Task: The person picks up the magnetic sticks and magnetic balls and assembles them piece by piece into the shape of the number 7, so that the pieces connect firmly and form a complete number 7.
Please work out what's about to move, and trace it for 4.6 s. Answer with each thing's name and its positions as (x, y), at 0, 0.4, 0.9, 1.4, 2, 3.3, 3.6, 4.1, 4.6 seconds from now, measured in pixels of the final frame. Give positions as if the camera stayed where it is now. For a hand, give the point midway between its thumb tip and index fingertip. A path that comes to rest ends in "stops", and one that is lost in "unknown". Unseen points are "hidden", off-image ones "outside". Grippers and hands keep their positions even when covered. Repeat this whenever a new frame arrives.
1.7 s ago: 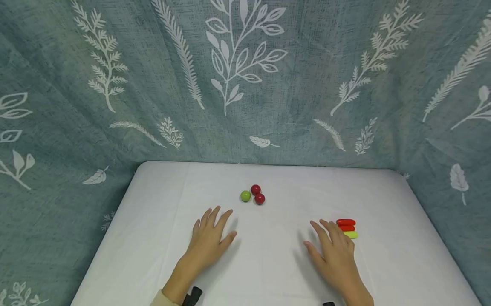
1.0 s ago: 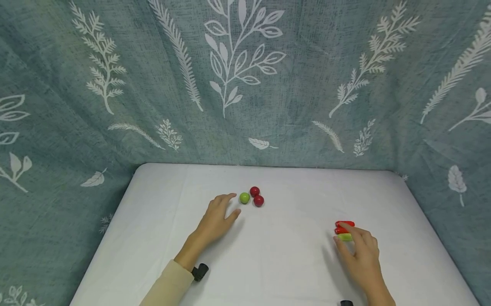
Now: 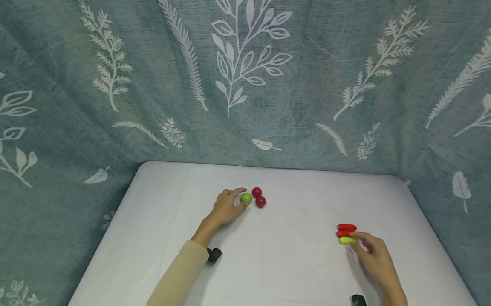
green magnetic ball: (246, 198) (246, 198) (246, 198) (246, 197) (245, 201) (226, 217) (222, 219) stops
lime green magnetic stick: (348, 241) (349, 241) (349, 241) (350, 243) (350, 242) (291, 230) (281, 226) (264, 222) (247, 222)
left hand: (253, 195) (253, 195) (253, 195) (253, 195) (252, 197) (234, 214) (230, 216) stops
right hand: (351, 235) (352, 236) (352, 238) (353, 240) (352, 239) (296, 228) (286, 224) (269, 221) (253, 220)

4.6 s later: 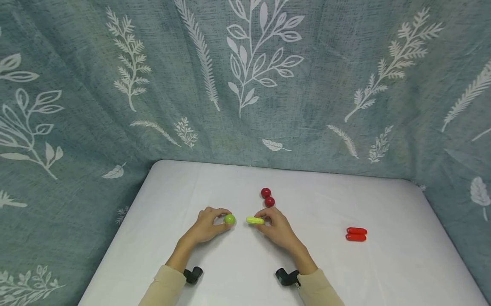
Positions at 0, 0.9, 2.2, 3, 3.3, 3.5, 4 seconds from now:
lime green magnetic stick: (255, 221) (244, 222) stops
right hand: (261, 219) (250, 220) (263, 217) (276, 215) (278, 207) (278, 201) (276, 200)

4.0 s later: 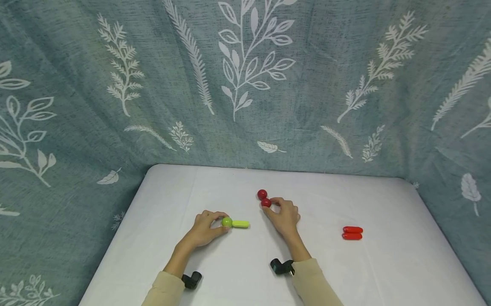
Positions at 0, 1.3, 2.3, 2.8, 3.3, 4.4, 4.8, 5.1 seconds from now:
dark red magnetic ball: (265, 203) (263, 213) (255, 225) stops
right hand: (272, 202) (269, 211) (261, 223) (261, 224) (263, 223) (312, 231) (334, 234) (351, 234)

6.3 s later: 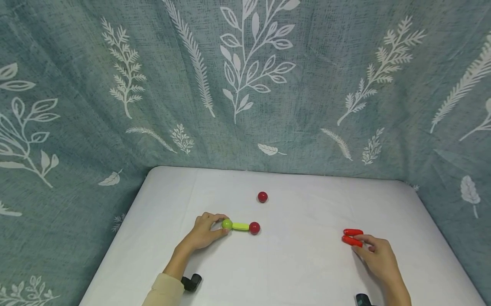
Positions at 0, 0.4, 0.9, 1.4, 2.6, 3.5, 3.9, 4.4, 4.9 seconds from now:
red magnetic stick: (352, 241) (351, 242) (342, 238) (322, 239) (251, 249) (228, 261) stops
right hand: (356, 239) (355, 239) (345, 235) (326, 236) (258, 246) (236, 257) (236, 257) (241, 255) (257, 249)

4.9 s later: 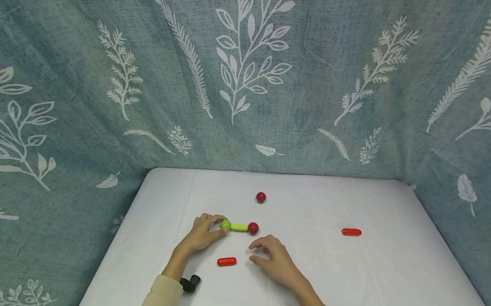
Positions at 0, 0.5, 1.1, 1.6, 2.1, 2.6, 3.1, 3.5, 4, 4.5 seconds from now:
red magnetic stick: (351, 232) (351, 232) (351, 232) (351, 232) (351, 232) (350, 232) (350, 232) (348, 229) (336, 228) (321, 227)
right hand: (255, 249) (284, 243) (318, 240) (342, 234) (361, 224) (353, 228) (352, 229) (349, 227) (337, 224) (325, 224)

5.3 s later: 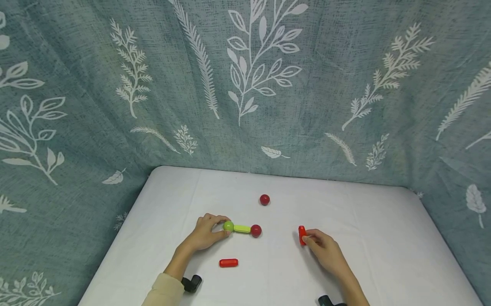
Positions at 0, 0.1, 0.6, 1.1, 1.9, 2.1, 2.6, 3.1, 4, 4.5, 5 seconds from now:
red magnetic stick: (302, 235) (299, 236) (288, 238) (275, 238) (256, 245) (253, 246) (249, 246) stops
left hand: (237, 225) (237, 225) (237, 225) (237, 225) (237, 225) (236, 225) (237, 225) (236, 225) (237, 224) (234, 221) (235, 239)
right hand: (306, 231) (303, 232) (292, 234) (281, 236) (262, 244) (259, 245) (255, 245) stops

